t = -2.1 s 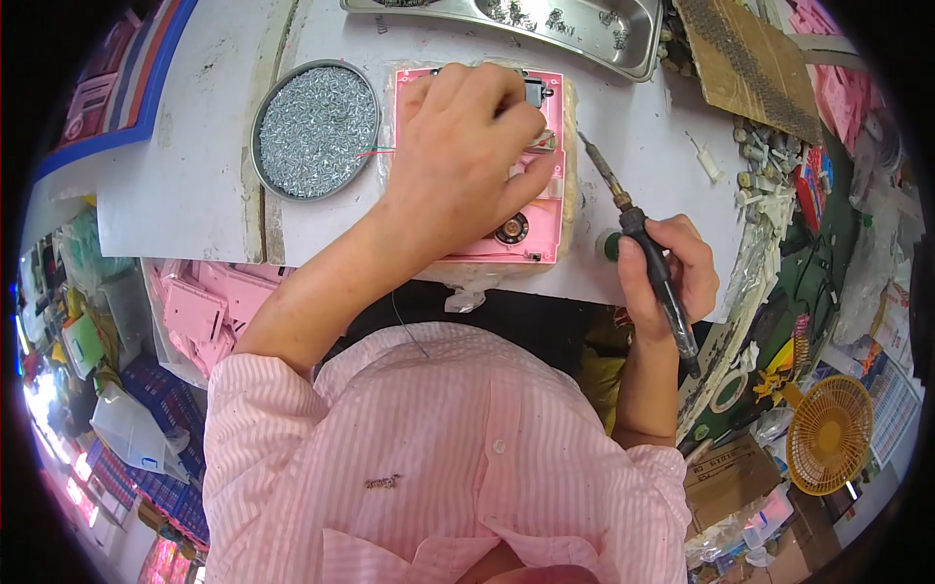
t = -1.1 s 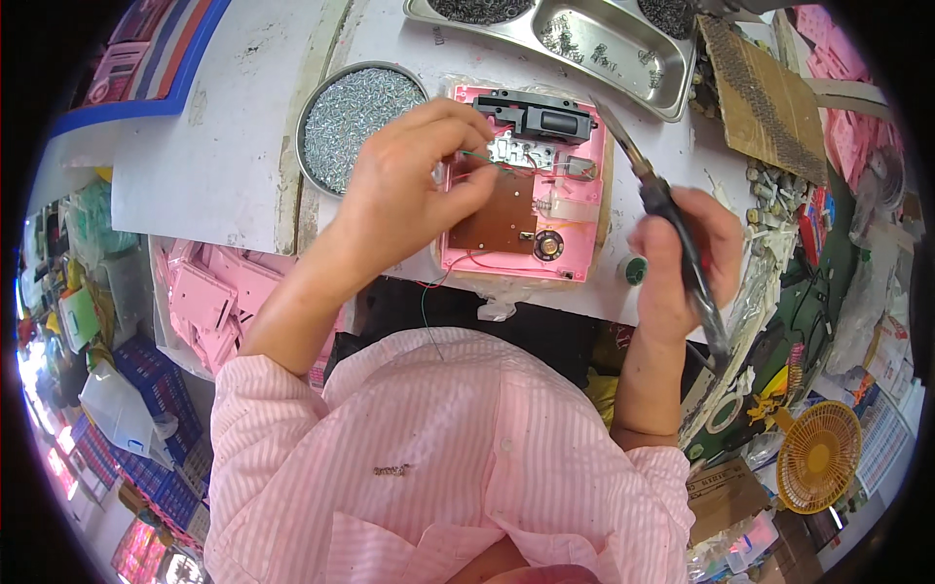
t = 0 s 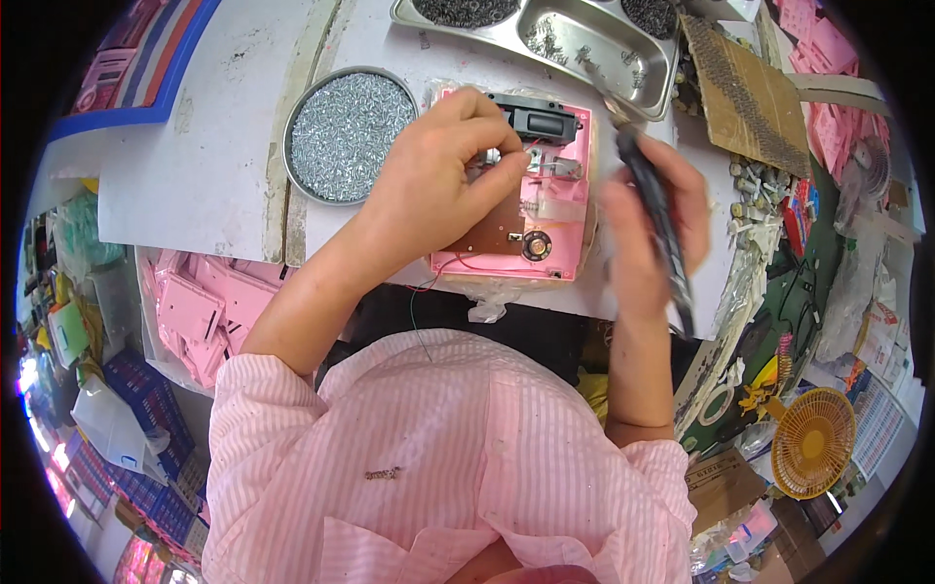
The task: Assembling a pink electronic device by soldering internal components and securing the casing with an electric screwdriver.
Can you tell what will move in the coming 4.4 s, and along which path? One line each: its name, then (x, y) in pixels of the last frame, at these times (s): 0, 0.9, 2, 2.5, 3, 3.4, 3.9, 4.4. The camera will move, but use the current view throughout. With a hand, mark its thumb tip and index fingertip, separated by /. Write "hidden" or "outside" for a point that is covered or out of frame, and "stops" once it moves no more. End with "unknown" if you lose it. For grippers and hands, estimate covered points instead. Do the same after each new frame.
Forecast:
black-handled soldering iron: (644, 182) (629, 231) (633, 213) (632, 211) (634, 212) (672, 244) (694, 254) (712, 270)
left hand: (514, 160)/(505, 152) (511, 151)/(495, 145) (514, 151)/(495, 148) (506, 148)/(494, 141) (509, 148)/(493, 145) (505, 145)/(495, 139) (507, 145)/(491, 141) (539, 228)/(547, 219)
right hand: (598, 184)/(641, 140) (600, 223)/(621, 195) (605, 197)/(615, 173) (604, 195)/(613, 171) (609, 197)/(618, 173) (658, 240)/(675, 210) (682, 251)/(700, 225) (702, 264)/(720, 241)

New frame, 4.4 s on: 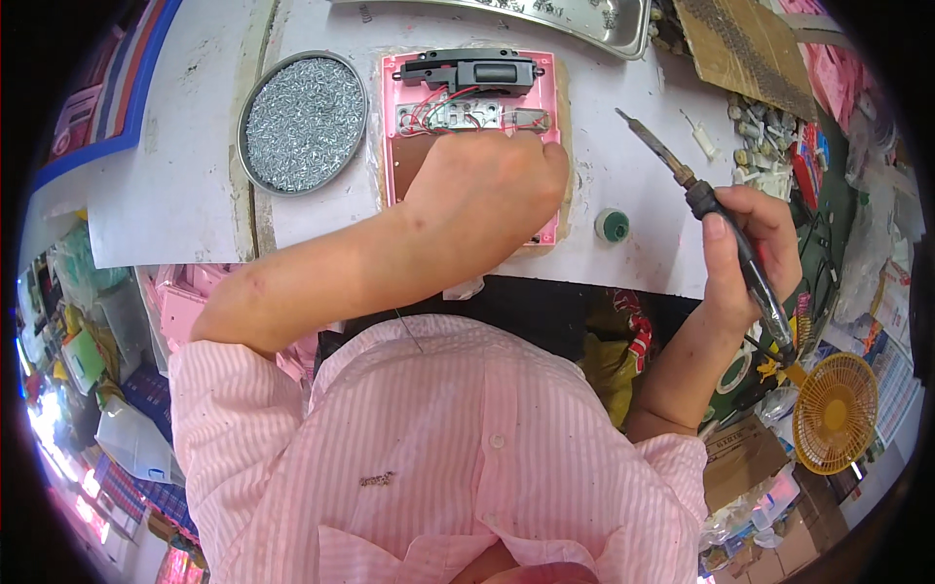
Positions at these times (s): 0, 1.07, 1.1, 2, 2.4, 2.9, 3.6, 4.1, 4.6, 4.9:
black-handled soldering iron: (717, 223) (578, 187) (593, 200) (635, 282) (630, 279) (659, 294) (634, 280) (634, 280) (638, 287) (808, 388)
left hand: (516, 190)/(523, 178) (510, 185)/(506, 182) (511, 186)/(507, 183) (513, 192)/(522, 180) (510, 191)/(518, 178) (512, 190)/(517, 179) (514, 202)/(517, 192) (515, 207)/(514, 196) (508, 203)/(509, 192) (487, 199)/(495, 190)
right hand: (704, 217)/(725, 190) (561, 198)/(581, 143) (570, 205)/(592, 153) (615, 276)/(618, 249) (605, 278)/(612, 249) (641, 294)/(654, 262) (610, 279)/(617, 249) (611, 276)/(616, 248) (617, 283)/(624, 255) (815, 388)/(817, 385)

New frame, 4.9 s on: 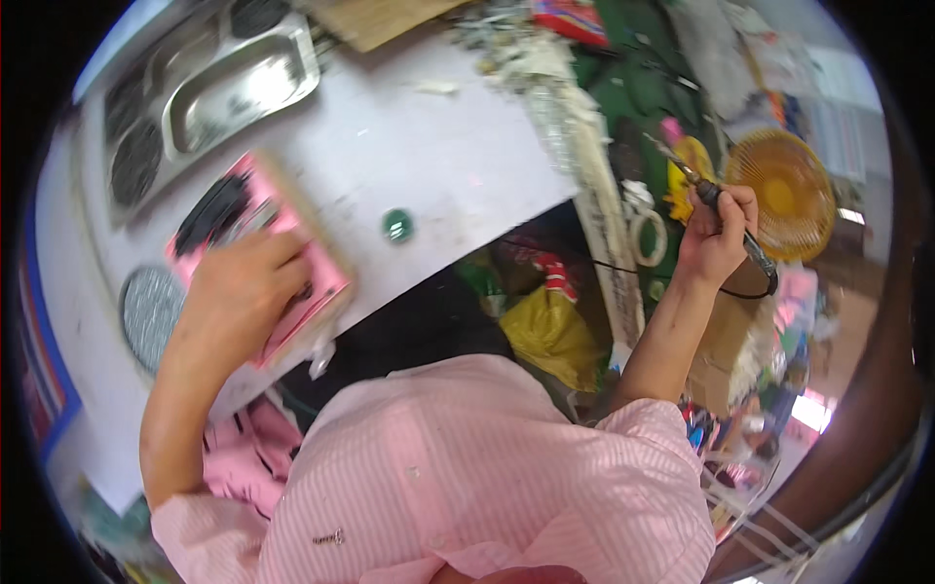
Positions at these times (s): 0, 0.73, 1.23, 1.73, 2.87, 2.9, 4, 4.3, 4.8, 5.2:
pink plastic back cover: hidden hidden hidden hidden hidden hidden (653, 2) (583, 9) (439, 86) (149, 261)
left hand: (291, 289)/(291, 279) (290, 291)/(281, 258) (278, 237)/(277, 206) (256, 267)/(257, 246) (258, 307)/(257, 252) (259, 303)/(259, 247) (305, 272)/(291, 203) (305, 272)/(292, 199) (293, 309)/(250, 225) (137, 301)/(141, 283)
right hand: (722, 199)/(723, 195) (611, 214)/(590, 192) (332, 278)/(320, 245) (287, 204)/(307, 192) outside outside (705, 48)/(708, 30) (660, 84)/(659, 51) (531, 159)/(496, 108) (308, 193)/(318, 186)

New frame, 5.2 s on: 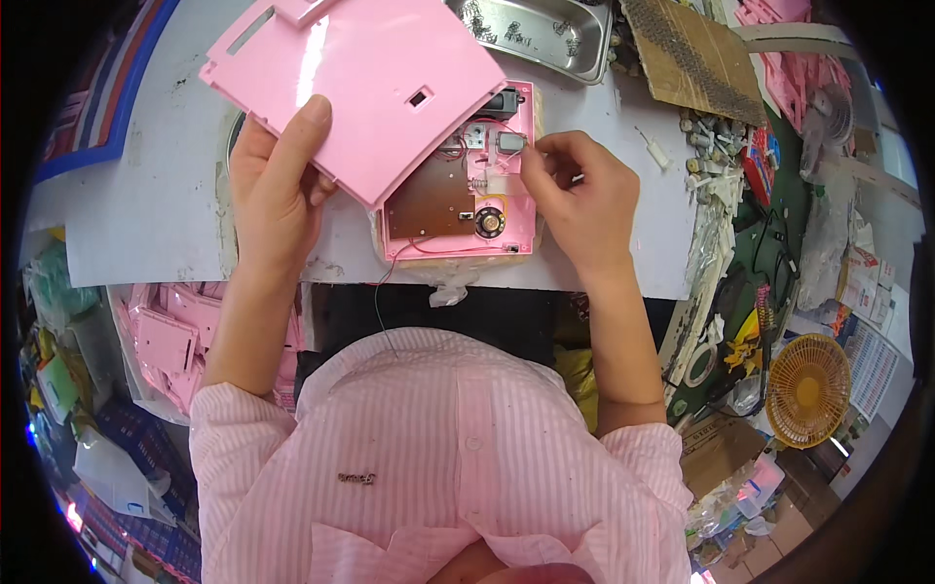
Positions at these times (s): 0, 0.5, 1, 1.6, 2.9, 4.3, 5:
pink plastic back cover: (355, 80) (341, 97) (350, 104) (481, 151) (454, 167) stops
grey electric screwdriver: hidden hidden hidden hidden outside (687, 324) (718, 347)
left hand: (319, 103)/(329, 91) (303, 130)/(313, 97) (299, 107)/(310, 83) (445, 149)/(425, 71) (302, 123)/(288, 133) (294, 121)/(278, 138) (505, 270)/(512, 258)
right hand: (534, 153)/(542, 154) (522, 136)/(543, 141) (492, 217)/(534, 126) (527, 207)/(549, 151) unknown

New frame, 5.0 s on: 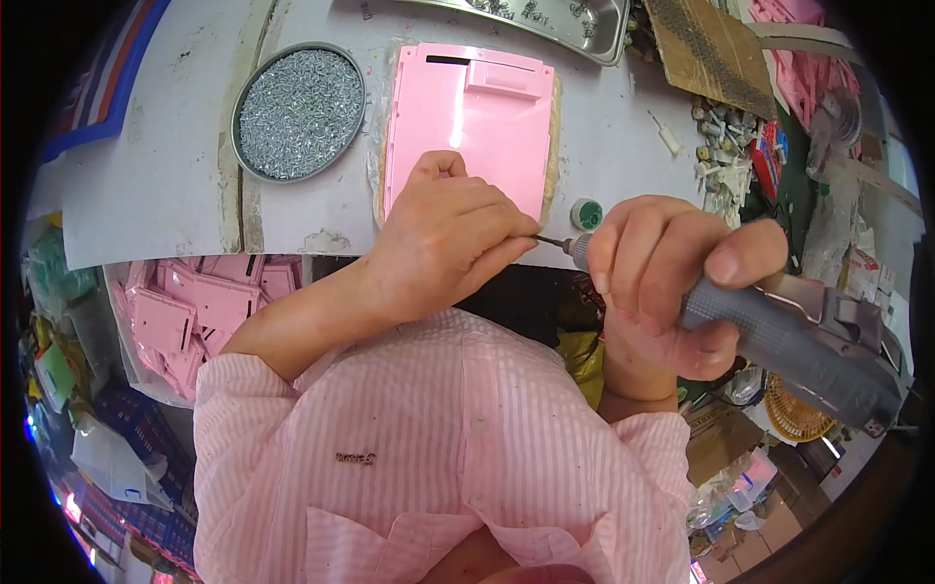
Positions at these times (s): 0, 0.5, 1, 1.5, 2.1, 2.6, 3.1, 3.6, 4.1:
grey electric screwdriver: (745, 321) (735, 187) (765, 174) (763, 206) (761, 182) (720, 55) (684, 10) outside outside
left hand: (519, 244)/(527, 231) (335, 99)/(323, 82) (310, 88)/(298, 94) (501, 196)/(502, 174) (482, 170)/(477, 155) (453, 144)/(445, 135) (464, 141)/(463, 121) (337, 108)/(328, 97) (363, 110)/(342, 110)
right hand: (719, 387)/(734, 267) (662, 147)/(675, 109) (744, 166)/(722, 75) (761, 285)/(751, 125) (706, 176)/(689, 74) (609, 16)/(622, 2) (747, 69)/outside outside outside

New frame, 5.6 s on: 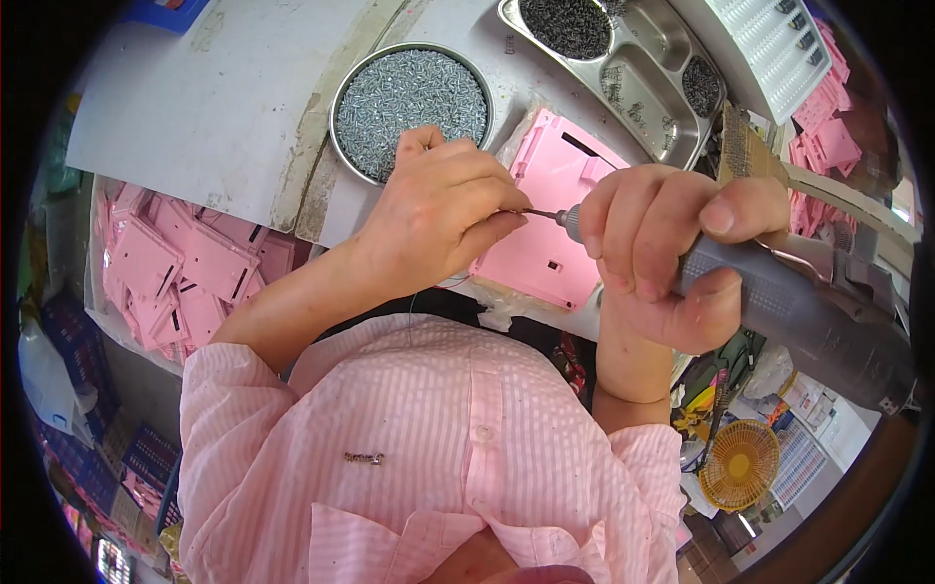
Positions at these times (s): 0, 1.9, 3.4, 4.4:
grey electric screwdriver: (752, 292) (818, 290) hidden hidden
left hand: (503, 223)/(513, 208) outside (491, 290)/(505, 280) (525, 322)/(557, 306)
right hand: (722, 294)/(714, 189) (780, 292)/(804, 202) (611, 233)/(623, 236) (576, 276)/(578, 256)

